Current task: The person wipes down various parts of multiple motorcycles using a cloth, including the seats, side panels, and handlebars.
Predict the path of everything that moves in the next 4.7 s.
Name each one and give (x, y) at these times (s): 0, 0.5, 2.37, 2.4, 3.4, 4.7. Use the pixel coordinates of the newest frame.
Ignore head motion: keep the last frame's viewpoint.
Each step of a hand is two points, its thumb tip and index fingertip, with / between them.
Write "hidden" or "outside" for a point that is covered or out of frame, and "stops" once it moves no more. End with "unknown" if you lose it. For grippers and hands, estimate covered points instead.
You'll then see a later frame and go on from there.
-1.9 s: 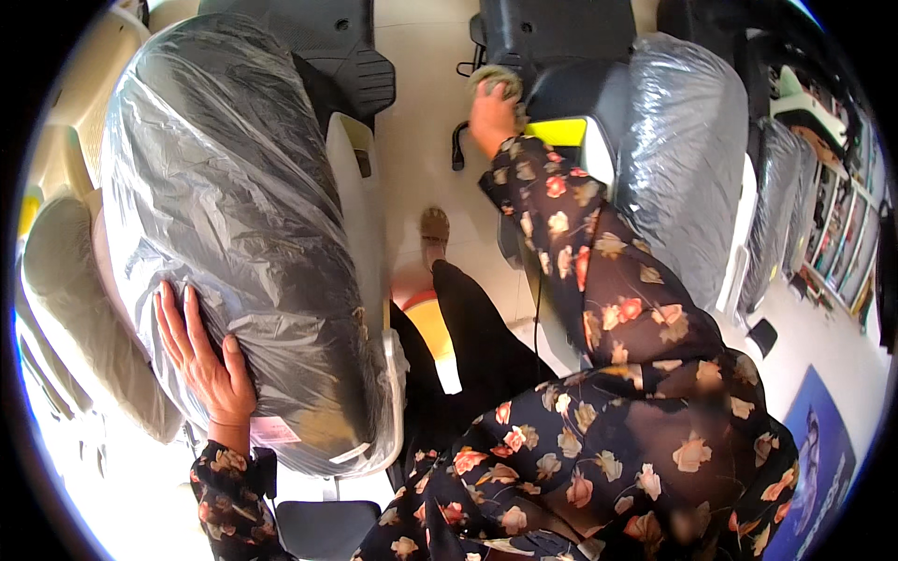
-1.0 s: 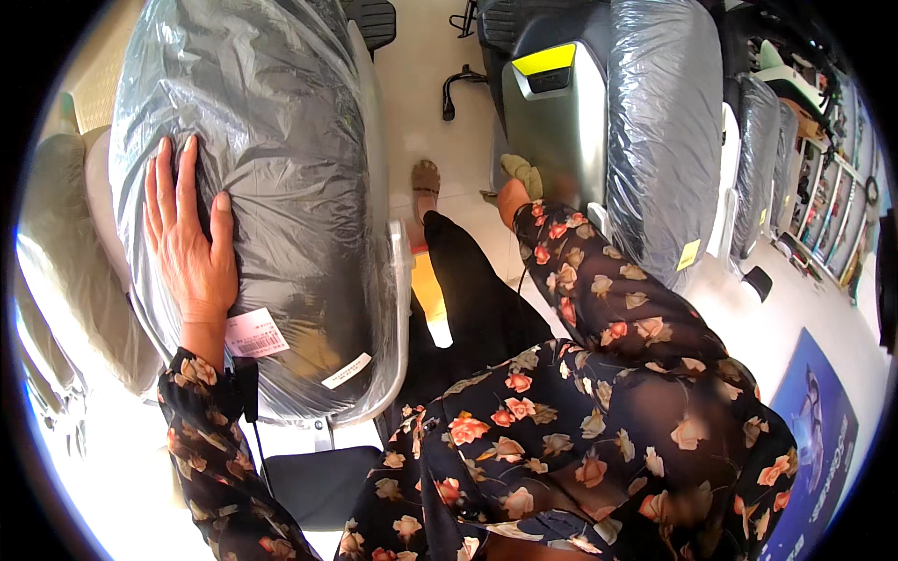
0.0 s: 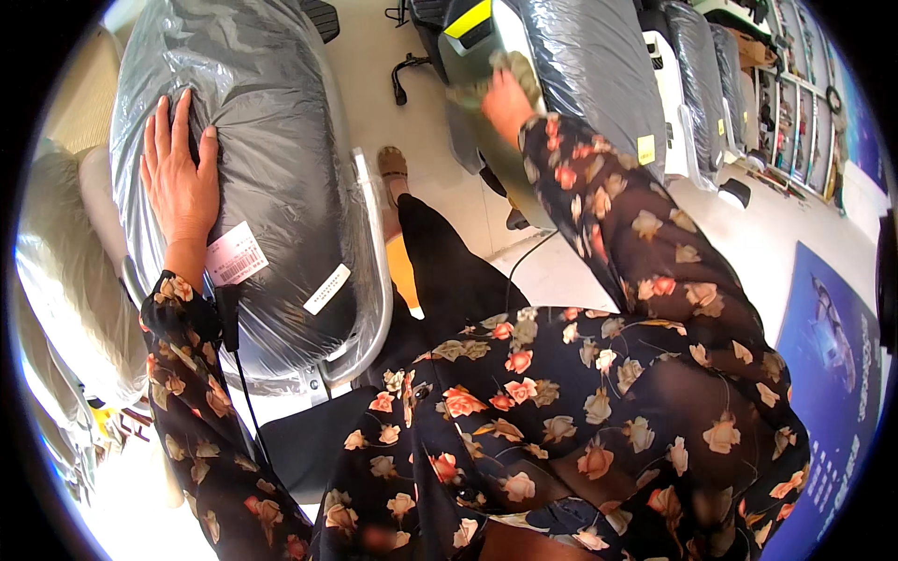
olive green cleaning cloth: (500, 81) (505, 123) (579, 276) (583, 279) (661, 265) (750, 214)
left hand: (210, 124)/(189, 86) (218, 113)/(199, 75) (461, 361)/(458, 309) (466, 352)/(463, 301) (468, 249)/(455, 230) (744, 195)/(741, 177)
right hand: (501, 113)/(503, 105) (498, 147)/(495, 143) (587, 278)/(589, 266) (595, 279)/(596, 267) (683, 256)/(666, 249) (758, 238)/(753, 223)

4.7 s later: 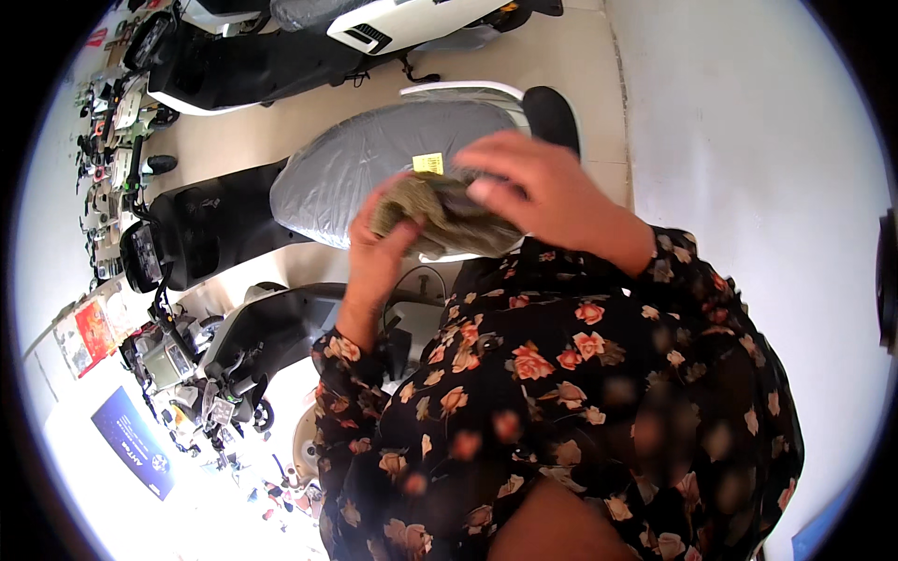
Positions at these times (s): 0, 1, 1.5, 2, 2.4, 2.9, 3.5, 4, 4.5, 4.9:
olive green cleaning cloth: (442, 213) (284, 181) (486, 112) (507, 97) (431, 89) (480, 82) (360, 171) (330, 126) (278, 195) (304, 225)
left hand: (418, 217)/(406, 175) (308, 168)/(293, 161) (539, 132)/(537, 108) (535, 115)/(545, 93) (449, 84)/(450, 77) (516, 87)/(509, 82) (396, 185)/(380, 161) (356, 118)/(356, 116) (289, 167)/(286, 165) (309, 216)/(303, 226)
right hand: (486, 190)/(471, 166) (565, 139)/(571, 87) (563, 143)/(572, 92) (562, 149)/(573, 97) (556, 152)/(571, 96) (570, 149)/(574, 97) (578, 149)/(585, 99) (582, 143)/(586, 93) stops

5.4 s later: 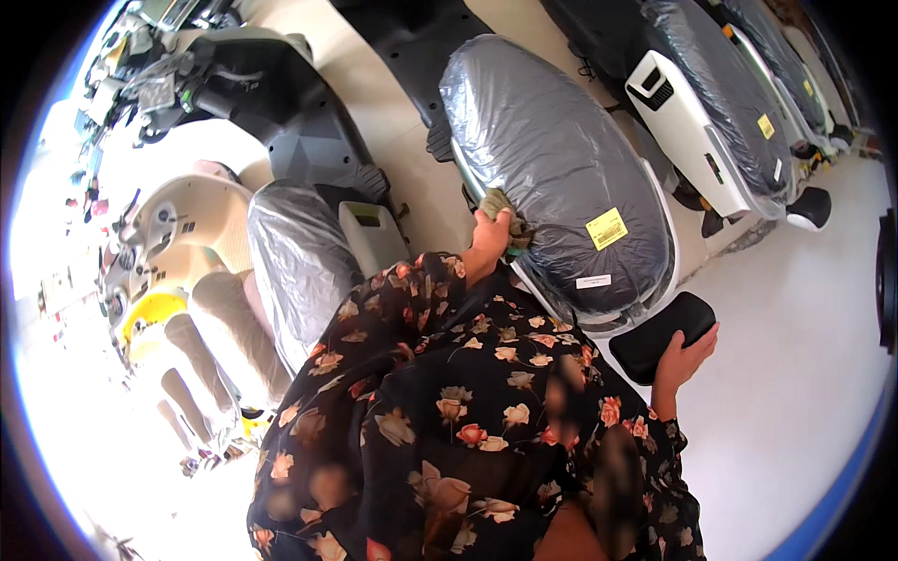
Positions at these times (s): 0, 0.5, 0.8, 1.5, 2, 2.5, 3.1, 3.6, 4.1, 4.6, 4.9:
olive green cleaning cloth: (502, 215) (490, 215) (402, 192) (79, 378) (77, 426) hidden (246, 53) (437, 32) (489, 46) outside outside
left hand: (505, 210)/(493, 214) (468, 186)/(491, 193) (381, 164)/(406, 164) unknown
right hand: (682, 335)/(718, 323) (686, 329)/(715, 317) (679, 297)/(693, 242) unknown

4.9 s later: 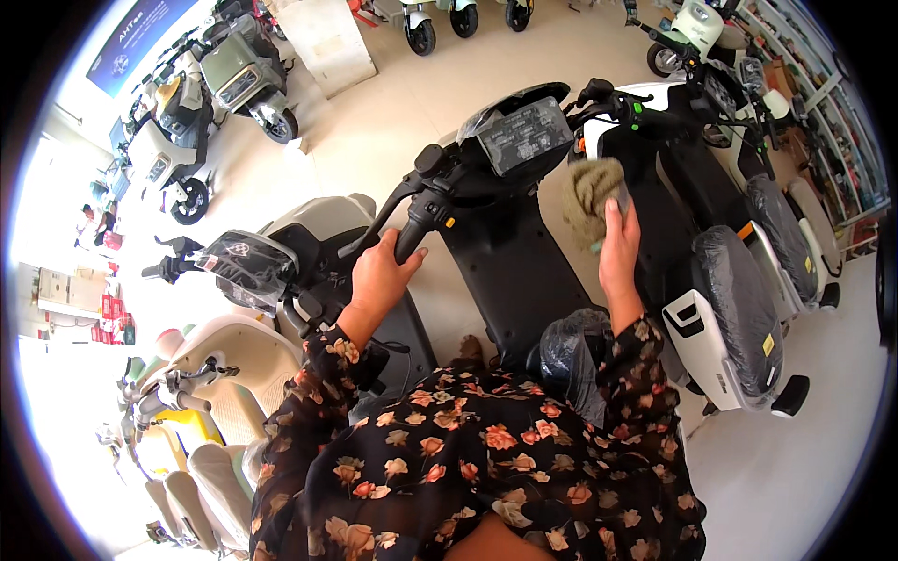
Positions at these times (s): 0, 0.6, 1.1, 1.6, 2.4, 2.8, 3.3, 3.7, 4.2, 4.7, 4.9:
olive green cleaning cloth: (593, 199) (518, 144) (507, 154) (579, 163) (567, 191) (538, 212) (521, 235) (484, 210) (483, 203) hidden hidden
right hand: (612, 198)/(608, 182) (495, 160)/(509, 139) (493, 178)/(504, 159) (583, 136)/(581, 131) (565, 150)/(570, 138) (563, 171)/(567, 163) (533, 222)/(532, 217) (481, 199)/(492, 190) (475, 209)/(477, 186) (478, 208)/(474, 186) (459, 190)/(455, 171)

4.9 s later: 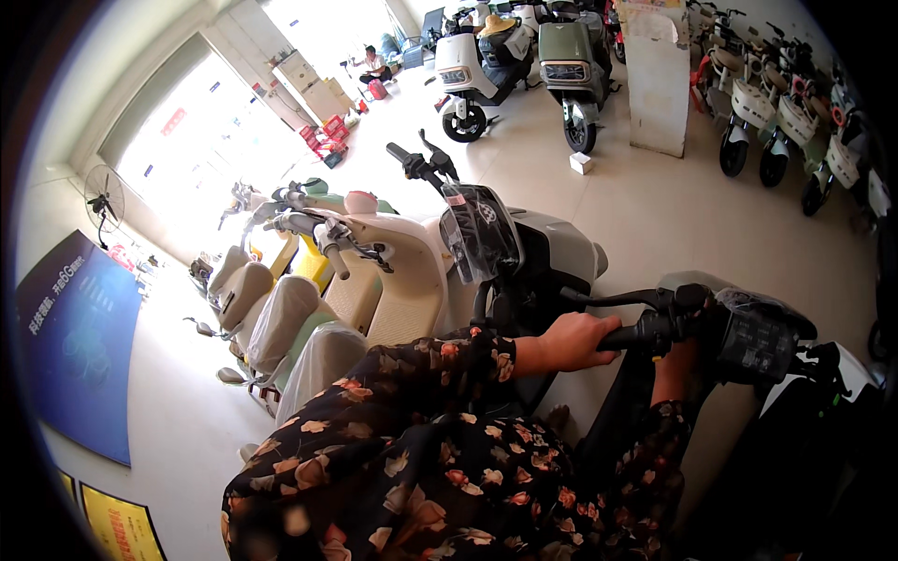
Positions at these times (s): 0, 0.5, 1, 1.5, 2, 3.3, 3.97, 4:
olive green cleaning cloth: hidden hidden hidden (673, 415) (602, 402) (504, 305) (462, 304) (451, 287)
left hand: (609, 356)/(605, 336) (611, 356)/(606, 336) (610, 355)/(605, 336) (613, 356)/(608, 335) (563, 393)/(578, 363) (497, 329)/(491, 295) (461, 305)/(459, 289) (453, 291)/(450, 277)
right hand: (671, 328)/(682, 310) (671, 335)/(682, 319) (676, 340)/(683, 337) (682, 411)/(690, 399) (629, 411)/(636, 367) (514, 337)/(528, 313) (528, 336)/(529, 328) (528, 334)/(530, 328)

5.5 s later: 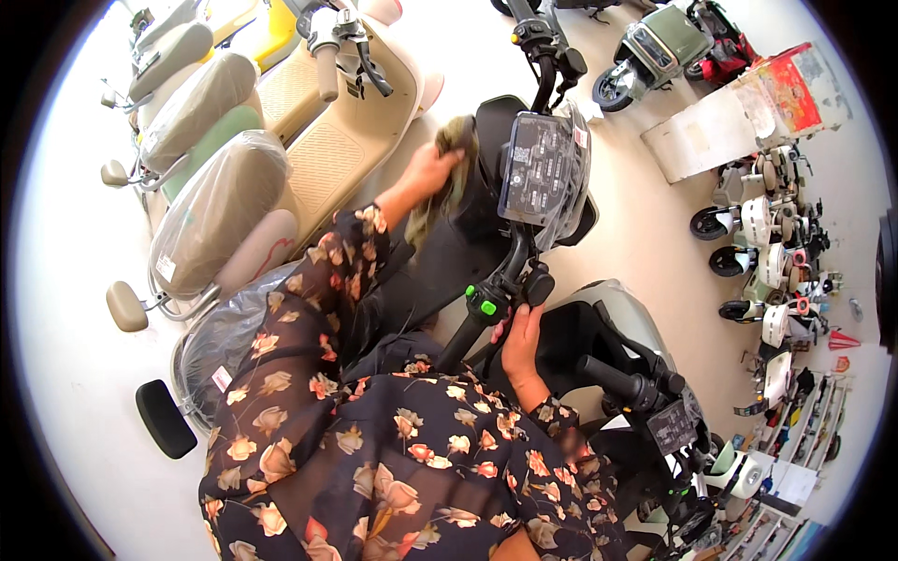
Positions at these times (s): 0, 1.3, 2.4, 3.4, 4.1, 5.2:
olive green cleaning cloth: (449, 165) (480, 150) (471, 324) (473, 344) (544, 276) (547, 166)
left hand: (463, 156)/(462, 152) (475, 169)/(489, 148) (473, 299)/(480, 299) (458, 278)/(464, 249) (516, 285)/(536, 259) (452, 206)/(464, 193)
right hand: (520, 303)/(529, 283) (520, 317)/(532, 294) (485, 289)/(485, 277) (503, 331)/(500, 321) (547, 300)/(580, 258) (557, 180)/(567, 175)

